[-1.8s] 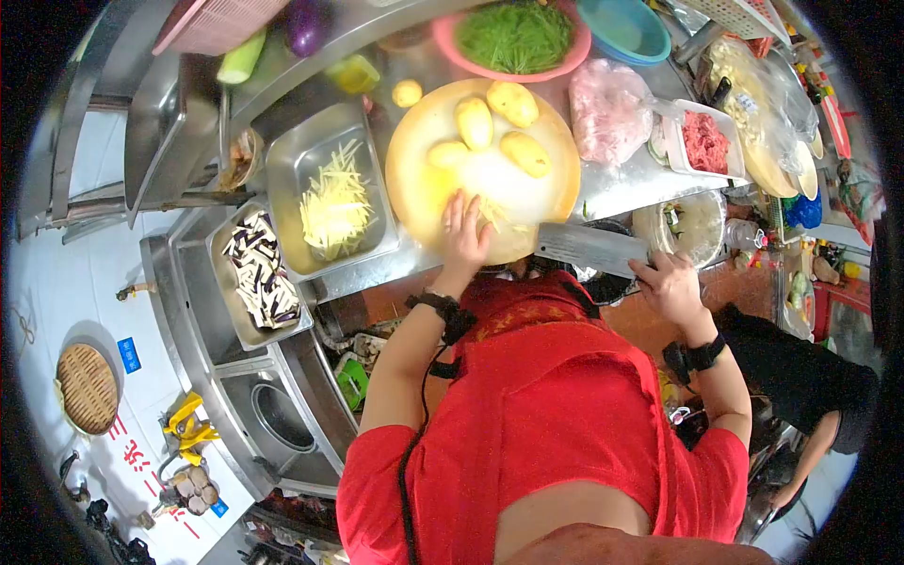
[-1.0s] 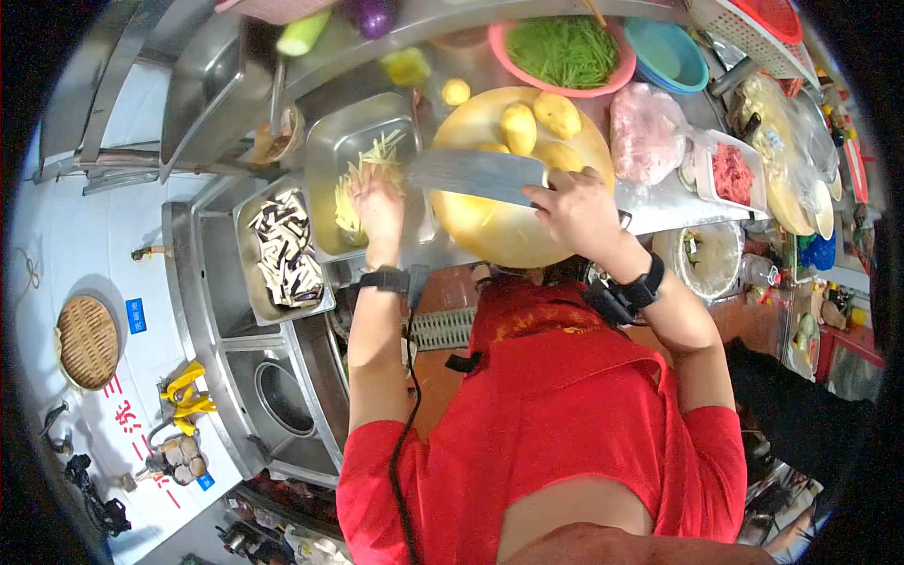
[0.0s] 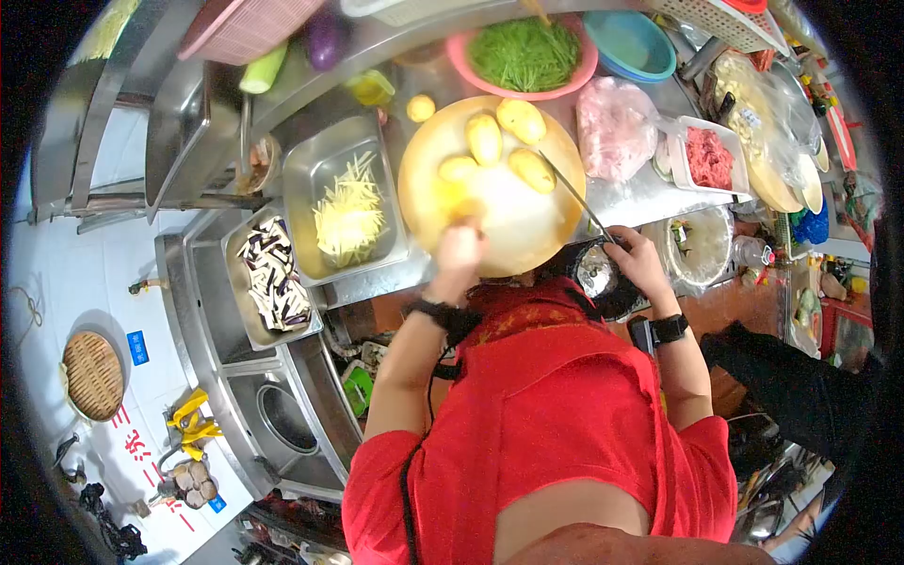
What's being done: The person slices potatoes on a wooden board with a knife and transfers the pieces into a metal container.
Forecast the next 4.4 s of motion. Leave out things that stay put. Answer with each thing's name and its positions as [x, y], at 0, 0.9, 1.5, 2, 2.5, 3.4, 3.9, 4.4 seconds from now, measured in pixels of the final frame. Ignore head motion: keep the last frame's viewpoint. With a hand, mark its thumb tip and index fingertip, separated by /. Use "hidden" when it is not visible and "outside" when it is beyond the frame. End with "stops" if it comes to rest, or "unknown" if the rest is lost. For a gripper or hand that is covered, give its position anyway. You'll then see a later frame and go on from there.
steel kitchen cleaver: [579, 199] [541, 223] [503, 193] [369, 196] [525, 179] [511, 220] [513, 226] [520, 226]
peeled oblong potato: [531, 169] [494, 227] stops
left hand: [475, 237]/[471, 233] [489, 241]/[500, 214] [464, 211]/[460, 201] [380, 232]/[375, 225] [485, 235]/[478, 219] [492, 237]/[491, 227] stops
right hand: [610, 247]/[611, 231] [579, 264]/[580, 250] [550, 235]/[545, 239] [410, 221]/[413, 222] [570, 214]/[570, 203] [558, 255]/[562, 246] [554, 254]/[557, 247] [566, 258]/[570, 248]

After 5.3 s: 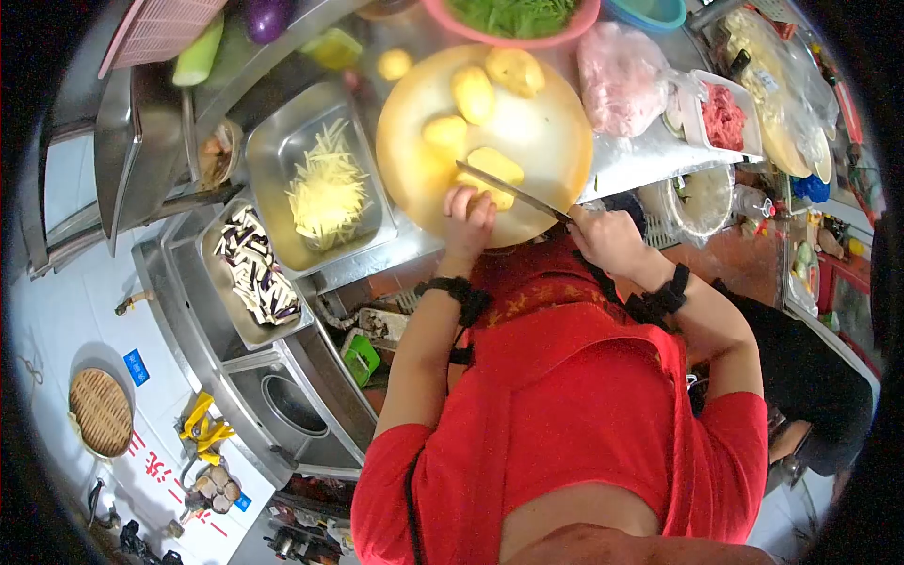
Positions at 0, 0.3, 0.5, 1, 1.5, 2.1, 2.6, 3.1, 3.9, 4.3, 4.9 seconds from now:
steel kitchen cleaver: [517, 194] [507, 191] [511, 191] [507, 190] [500, 192] [498, 193] [504, 195] [512, 189] [505, 192] [509, 198] [498, 194]
right hand: [575, 230]/[580, 220] [559, 222]/[563, 215] [568, 227]/[576, 219] [559, 222]/[566, 214] [550, 224]/[557, 215] [546, 222]/[555, 215] [556, 230]/[563, 222] [566, 227]/[575, 218] [558, 229]/[565, 222] [558, 233]/[567, 223] [545, 225]/[553, 218]

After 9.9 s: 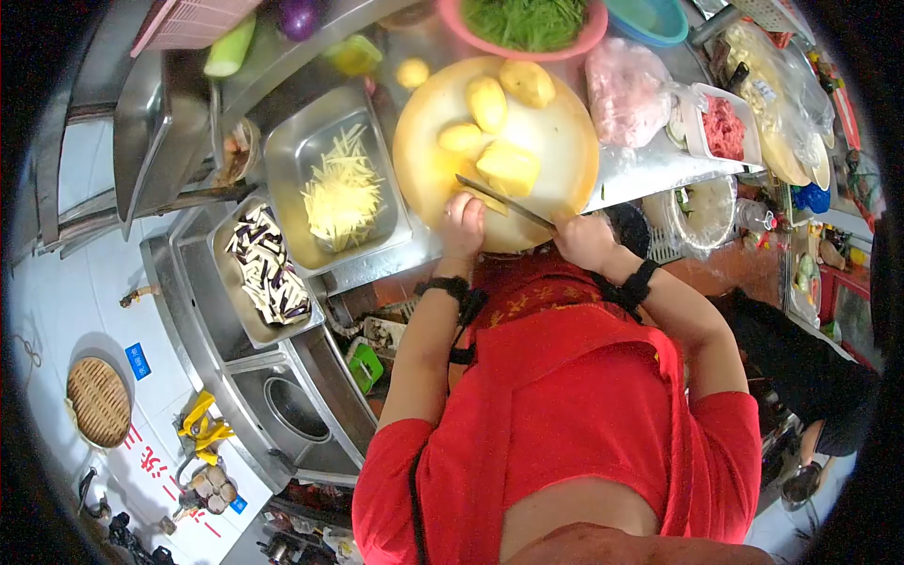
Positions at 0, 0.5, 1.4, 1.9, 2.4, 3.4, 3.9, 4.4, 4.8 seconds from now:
steel kitchen cleaver: [508, 203] [513, 204] [499, 199] [517, 208] [503, 205] [510, 207] [494, 202] [540, 157] [555, 169]
left hand: [482, 206]/[479, 201] [481, 207]/[479, 202] [481, 205]/[478, 200] [481, 204]/[478, 202] [483, 205]/[478, 199] [480, 205]/[479, 200] [484, 206]/[480, 201] [500, 198]/[487, 176] [521, 199]/[501, 164]
right hand: [556, 234]/[564, 228] [561, 237]/[569, 230] [546, 230]/[557, 225] [566, 240]/[571, 225] [551, 236]/[557, 226] [561, 237]/[570, 233] [546, 234]/[550, 228] [585, 199]/[595, 196] [603, 211]/[611, 194]

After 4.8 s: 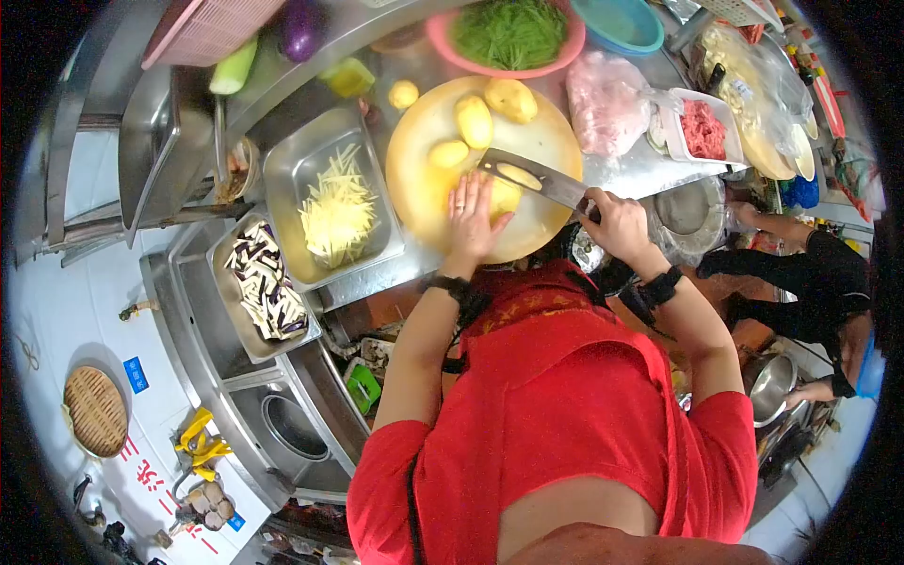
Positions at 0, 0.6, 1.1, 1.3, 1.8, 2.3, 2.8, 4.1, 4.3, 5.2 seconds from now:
steel kitchen cleaver: [538, 179] [556, 170] [538, 182] [538, 181] [553, 155] [535, 190] [535, 184] [525, 190] stops
left hand: [508, 211]/[487, 178] [505, 200]/[504, 188] [514, 200]/[517, 186] [509, 200]/[514, 187] [503, 204]/[498, 186] [505, 208]/[489, 174] [496, 209]/[499, 193] stops
right hand: [587, 217]/[593, 199] [597, 212]/[597, 187] [586, 214]/[580, 190] [587, 210]/[579, 190] [599, 198]/[601, 180] [581, 228]/[576, 213] [578, 222]/[580, 213] [571, 224]/[576, 220] [567, 223]/[571, 218] unknown

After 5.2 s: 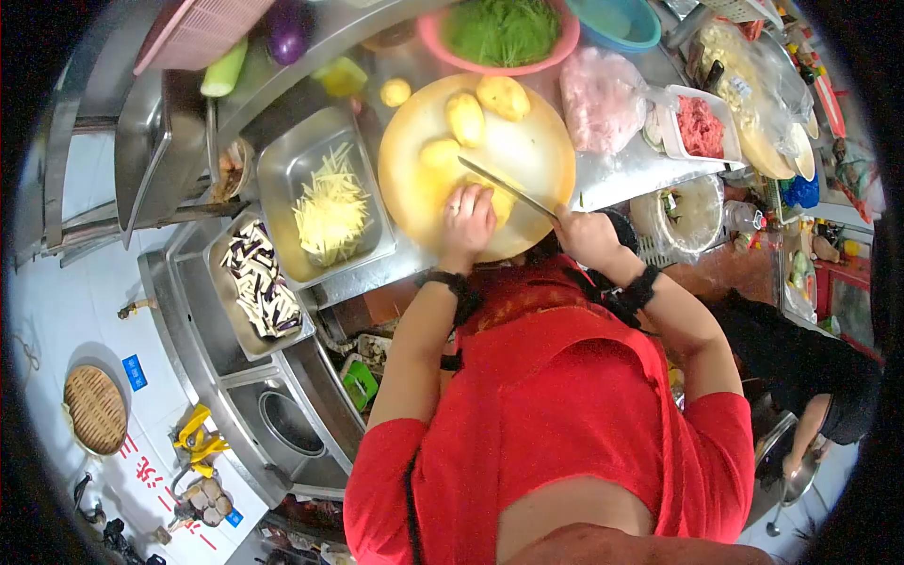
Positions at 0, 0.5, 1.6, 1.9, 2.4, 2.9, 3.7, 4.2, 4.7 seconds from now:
left hand: [488, 206]/[489, 190] [487, 206]/[489, 190] [486, 214]/[489, 202] [486, 214]/[489, 202] [486, 217]/[488, 205] [486, 214]/[489, 204] [486, 217]/[486, 208] [484, 218]/[484, 211] [479, 225]/[480, 213]

